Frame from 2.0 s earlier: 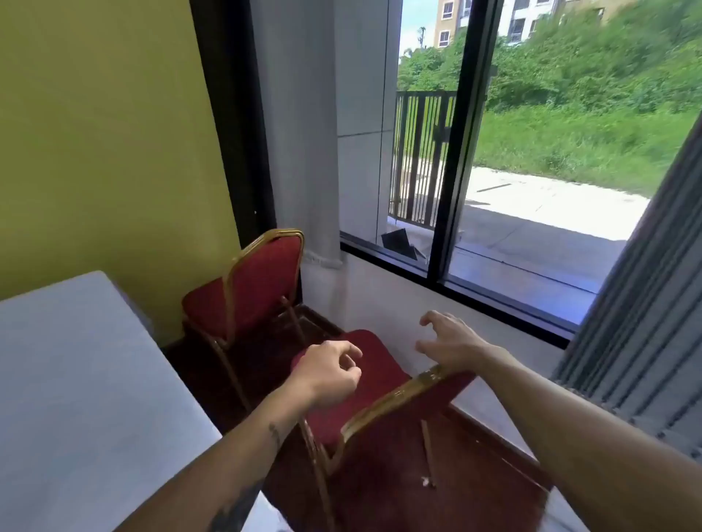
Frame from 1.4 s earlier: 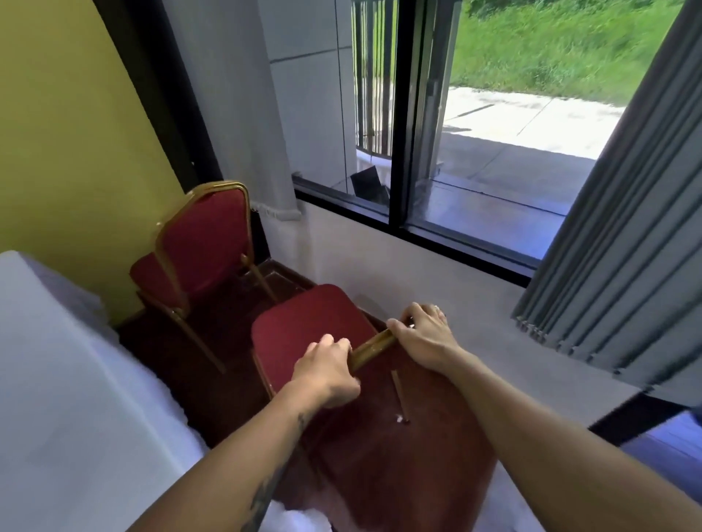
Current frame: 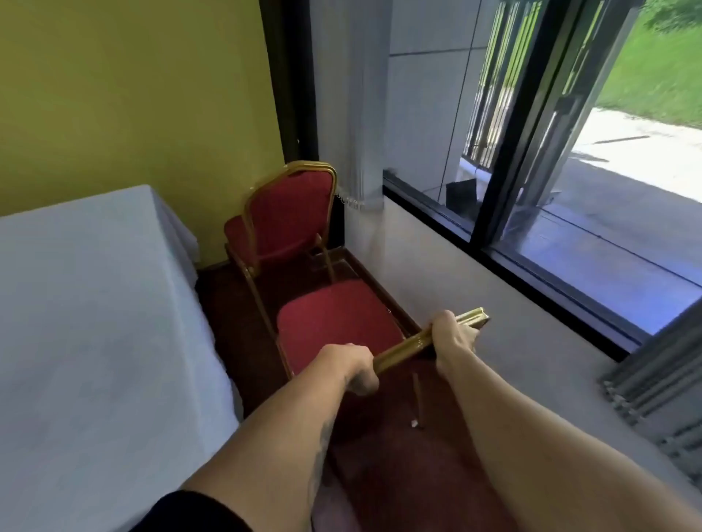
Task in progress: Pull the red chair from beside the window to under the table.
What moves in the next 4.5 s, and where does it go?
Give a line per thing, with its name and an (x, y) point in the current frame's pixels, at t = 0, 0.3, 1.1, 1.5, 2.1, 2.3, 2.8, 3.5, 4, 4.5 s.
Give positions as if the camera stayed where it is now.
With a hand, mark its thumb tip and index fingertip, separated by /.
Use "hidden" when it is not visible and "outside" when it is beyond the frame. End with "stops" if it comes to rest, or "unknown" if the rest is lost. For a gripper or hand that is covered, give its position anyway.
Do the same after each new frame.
red chair with gold frame: (356, 342) (353, 342) (322, 323) (347, 308) (335, 325) (324, 329) (298, 311) (256, 325) (236, 331) (234, 326)
left hand: (363, 378)/(362, 374) (396, 379)/(386, 373) (377, 348)/(360, 346) (391, 326)/(387, 328) (406, 304)/(393, 309) (400, 293)/(383, 299) (367, 263)/(355, 272) (304, 297)/(291, 294) (269, 299)/(262, 304) (263, 289)/(257, 294)
right hand: (427, 325)/(446, 331) (426, 309)/(433, 307) (386, 275)/(393, 275) (394, 261)/(402, 262) (385, 249)/(379, 248) (369, 242)/(364, 244) (333, 225)/(326, 229) (265, 241)/(271, 253) (233, 241)/(239, 254) (235, 237)/(244, 256)

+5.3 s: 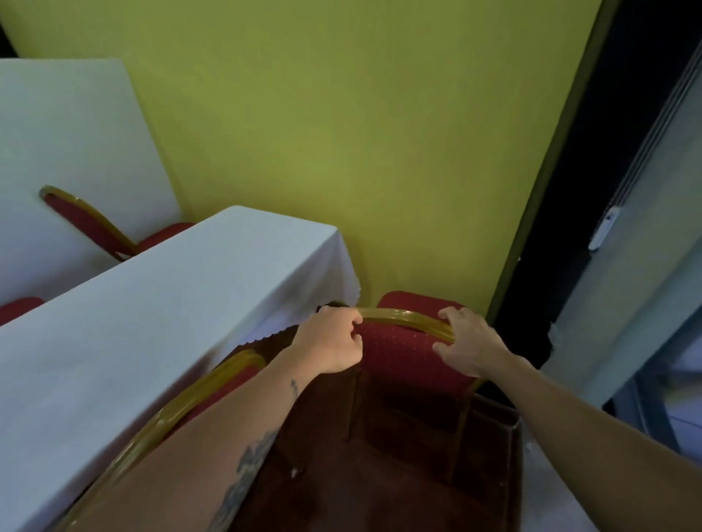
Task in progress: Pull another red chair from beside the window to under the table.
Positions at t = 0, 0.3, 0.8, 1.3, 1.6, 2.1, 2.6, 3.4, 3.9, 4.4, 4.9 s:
red chair with gold frame: (408, 346) (422, 337) (424, 339) (423, 339) (421, 333) (421, 337) (437, 357) (402, 358) (362, 339) (352, 314) (354, 311)
left hand: (357, 333)/(361, 318) (407, 324)/(408, 296) (392, 322)/(392, 318) (392, 321)/(391, 315) (385, 307)/(387, 301) (390, 316)/(389, 313) (443, 375)/(434, 354) (384, 389)/(384, 385) (376, 370)/(371, 367) (370, 341)/(366, 337) (385, 330)/(379, 328)
right hand: (431, 345)/(440, 316) (452, 342)/(450, 322) (459, 348)/(446, 331) (463, 346)/(449, 328) (461, 333)/(442, 317) (466, 341)/(449, 328) (531, 373)/(548, 372) (456, 348)/(467, 346) (422, 311)/(428, 310) (397, 279)/(399, 281) (402, 274)/(406, 273)

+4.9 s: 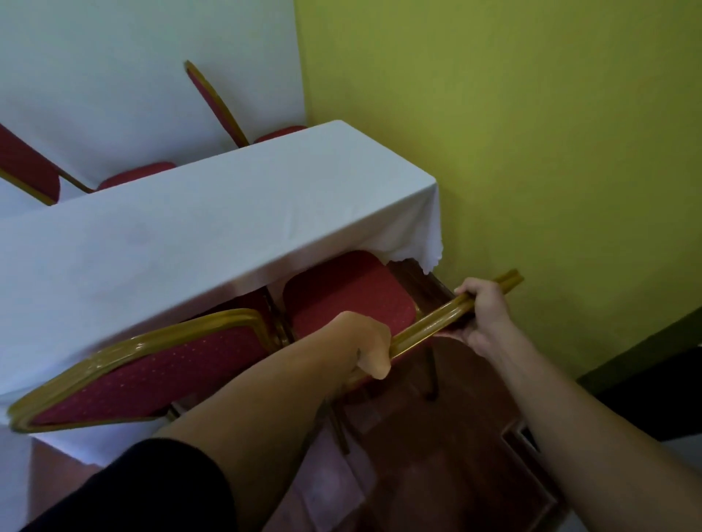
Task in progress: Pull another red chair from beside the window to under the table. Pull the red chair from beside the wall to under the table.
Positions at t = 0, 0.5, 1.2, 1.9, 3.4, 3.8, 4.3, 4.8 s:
red chair with gold frame: (367, 313) (354, 295) (352, 270) (380, 269) stops
red chair with white-wrapped legs: (99, 181) (99, 181) (99, 181) (99, 181) (99, 181) (99, 181) (85, 176) (105, 183)
left hand: (381, 365)/(377, 357) (339, 329)/(342, 323) (340, 287)/(339, 280) (9, 332)/(53, 311) outside outside outside outside
right hand: (451, 294)/(457, 296) (405, 268)/(409, 268) (392, 224)/(398, 230) (140, 293)/(165, 263) outside outside outside outside

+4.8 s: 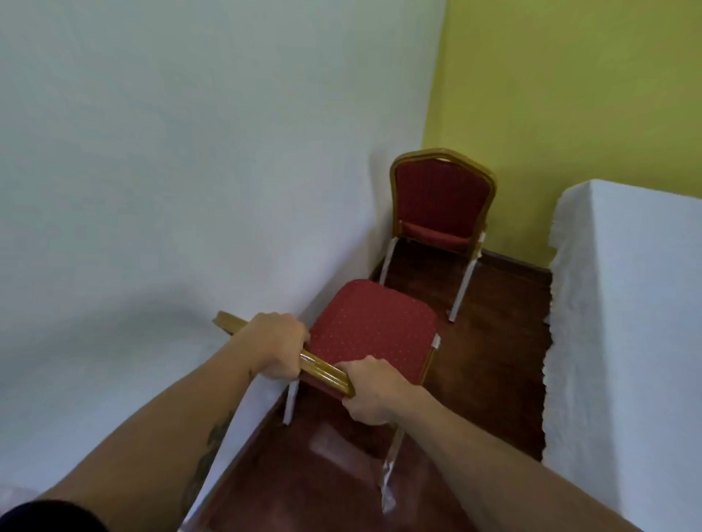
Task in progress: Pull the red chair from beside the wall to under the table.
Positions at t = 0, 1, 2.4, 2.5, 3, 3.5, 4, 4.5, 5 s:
red chair with white-wrapped legs: (356, 346) (471, 367) (473, 367) (482, 373) (483, 380) (478, 365) (475, 353) (490, 343) (504, 336)
left hand: (296, 367)/(297, 358) (482, 401)/(493, 387) (438, 290)/(411, 279) (435, 311)/(406, 289) (431, 296)/(405, 265) (431, 263)/(416, 239) (437, 243)/(429, 233) (466, 236)/(457, 217) (486, 230)/(475, 214)
right hand: (348, 399)/(334, 379) (538, 444)/(521, 423) (422, 381)/(436, 380) (421, 381)/(433, 379) (416, 366)/(429, 361) (406, 319)/(423, 319) (409, 298)/(437, 299) (431, 283)/(445, 290) (450, 281)/(461, 285)

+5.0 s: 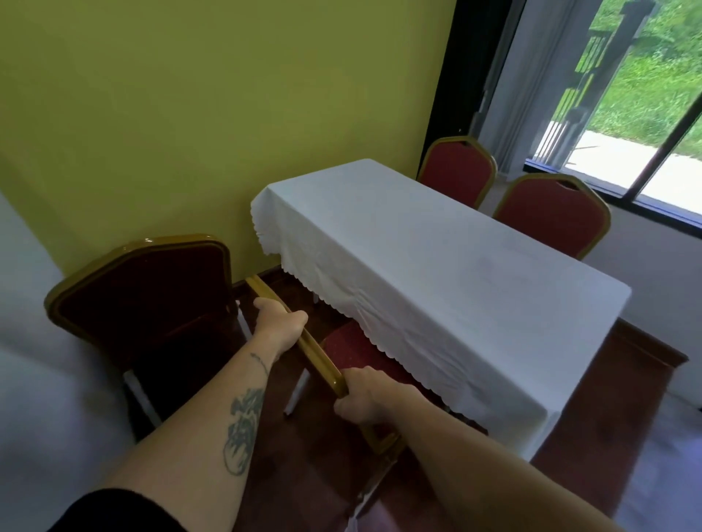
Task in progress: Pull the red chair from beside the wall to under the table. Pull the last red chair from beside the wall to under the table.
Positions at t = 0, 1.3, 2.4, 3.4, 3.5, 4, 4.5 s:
red chair with white-wrapped legs: (340, 360) (324, 303) stops
red chair with white-wrapped legs: (154, 313) (154, 313) (149, 282) (210, 290) (209, 287) (226, 305) (240, 296)
left hand: (302, 317)/(265, 306) (236, 290)/(236, 286) (146, 264)/(149, 264) (113, 261)/(101, 279) (148, 249)/(127, 272) (130, 282)/(111, 277) (142, 264)/(121, 267)
right hand: (336, 405)/(337, 390) (288, 315)/(288, 281) (189, 264)/(186, 242) (197, 298)/(206, 289) (202, 298)/(209, 292) (170, 325)/(179, 315) (149, 308)/(166, 275)

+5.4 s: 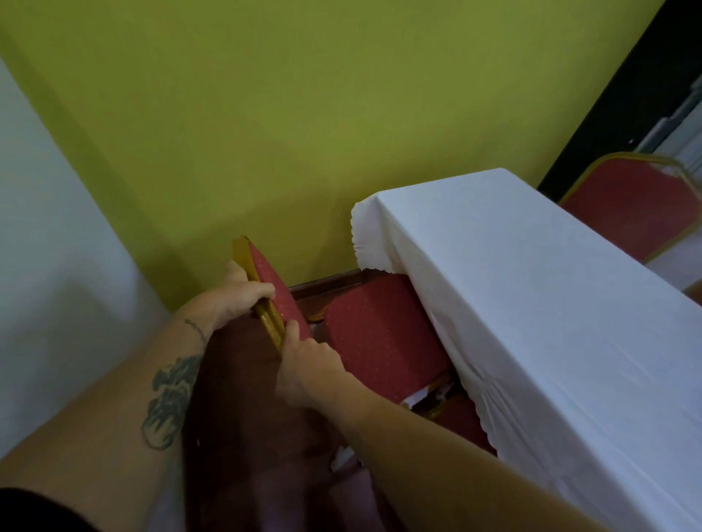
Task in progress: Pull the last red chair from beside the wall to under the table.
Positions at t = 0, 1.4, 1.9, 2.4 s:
red chair with white-wrapped legs: (461, 422) (461, 422) (466, 507) (480, 505)
red chair with white-wrapped legs: (351, 335) (372, 314) (380, 324) (406, 323)
left hand: (275, 296)/(253, 280) (338, 270)/(309, 261) (356, 302)/(346, 310) (404, 309)/(401, 315)
right hand: (282, 374)/(295, 315) (340, 348)/(347, 303) (391, 401)/(398, 381) (408, 428)/(420, 423)

